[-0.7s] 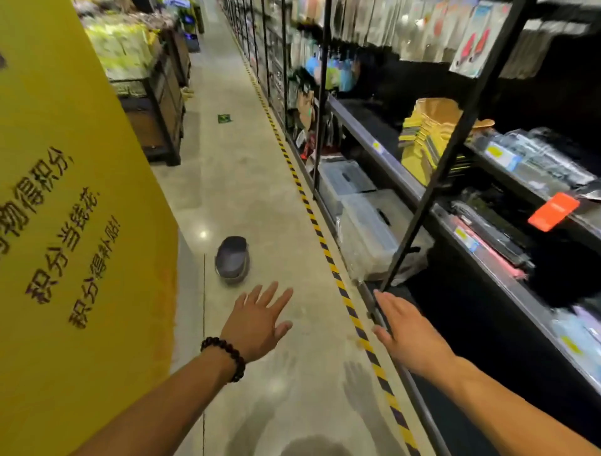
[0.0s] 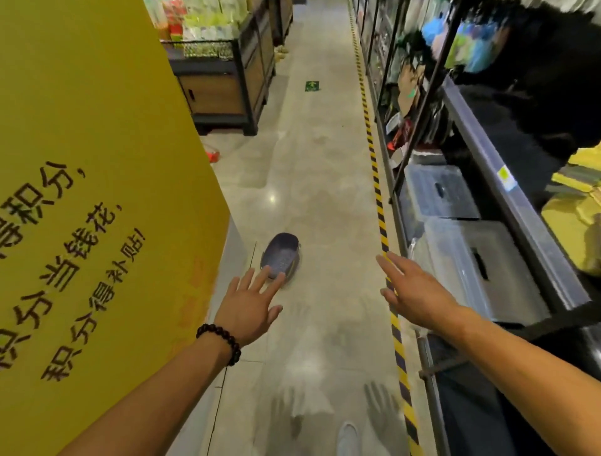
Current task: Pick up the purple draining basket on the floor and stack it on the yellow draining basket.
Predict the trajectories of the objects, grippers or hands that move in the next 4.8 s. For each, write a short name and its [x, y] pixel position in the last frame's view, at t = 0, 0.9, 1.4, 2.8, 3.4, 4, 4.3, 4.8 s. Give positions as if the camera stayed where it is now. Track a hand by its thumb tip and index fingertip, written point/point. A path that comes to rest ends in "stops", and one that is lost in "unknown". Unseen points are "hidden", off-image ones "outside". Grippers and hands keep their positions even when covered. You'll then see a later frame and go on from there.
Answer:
purple draining basket with yellow handles: [280, 257] [280, 257] [280, 257] [297, 180] [374, 134] [495, 301] outside hidden
left hand: [281, 307]/[280, 274] [259, 219]/[257, 204] [267, 248]/[260, 239] [268, 187]/[272, 169] [337, 123]/[354, 106] [460, 228]/[506, 230] [522, 451]/outside unknown
right hand: [384, 290]/[382, 255] [303, 196]/[298, 183] [295, 227]/[288, 218] [323, 174]/[319, 160] [412, 146]/[421, 125] [520, 382]/[584, 379] outside unknown

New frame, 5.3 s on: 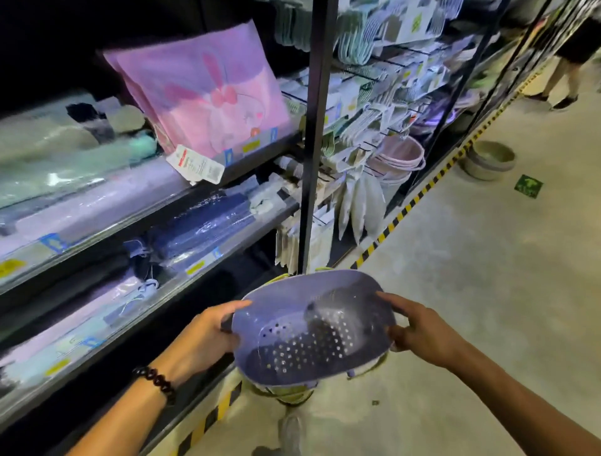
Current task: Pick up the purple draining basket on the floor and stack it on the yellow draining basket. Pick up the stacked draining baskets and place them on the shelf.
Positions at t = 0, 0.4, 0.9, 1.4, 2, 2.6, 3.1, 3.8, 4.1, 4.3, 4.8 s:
purple draining basket with yellow handles: [313, 329] [306, 288] [317, 327] [301, 350] [302, 352] [302, 352] [302, 352] [302, 349] [299, 348] [301, 354] [292, 333]
stack of yellow and purple draining baskets: [293, 393] [293, 393] [293, 393] [293, 393] [293, 393] [293, 393] [293, 393] [318, 370] [316, 368] [317, 373] [304, 353]
left hand: [232, 345]/[252, 308] [240, 319]/[249, 283] [282, 377]/[272, 350] [274, 384]/[264, 371] [294, 384]/[275, 372] [321, 418]/[301, 404] [309, 423]/[291, 416] [307, 387]/[281, 392] [302, 387]/[279, 391] [304, 392]/[283, 396] [300, 377]/[276, 387]
right hand: [395, 331]/[376, 295] [371, 282]/[349, 255] [356, 294]/[330, 282] [328, 326]/[312, 314] [314, 350]/[299, 333] [350, 374]/[333, 359] [343, 359]/[331, 342] [322, 358]/[315, 337] [321, 358]/[314, 336] [322, 362]/[315, 340] [314, 342]/[309, 313]

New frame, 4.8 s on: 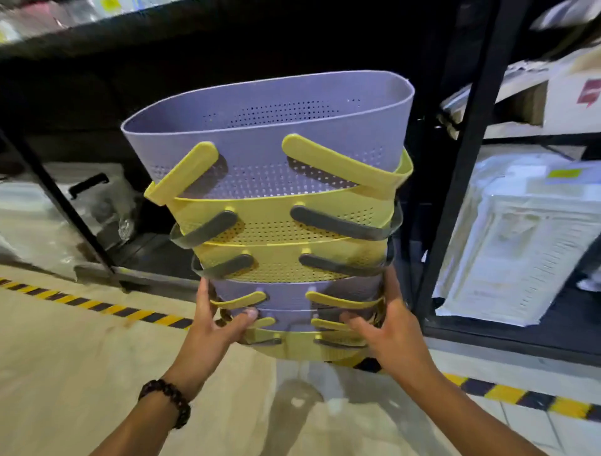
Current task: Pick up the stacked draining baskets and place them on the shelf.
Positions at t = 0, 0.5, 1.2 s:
purple draining basket with yellow handles: [274, 141] [254, 146] [270, 145]
stack of yellow and purple draining baskets: [293, 275] [262, 226] [271, 206]
left hand: [254, 312]/[213, 268] [242, 251]/[221, 225] [258, 226]/[239, 206]
right hand: [343, 316]/[380, 258] [298, 257]/[325, 227] [300, 235]/[322, 208]

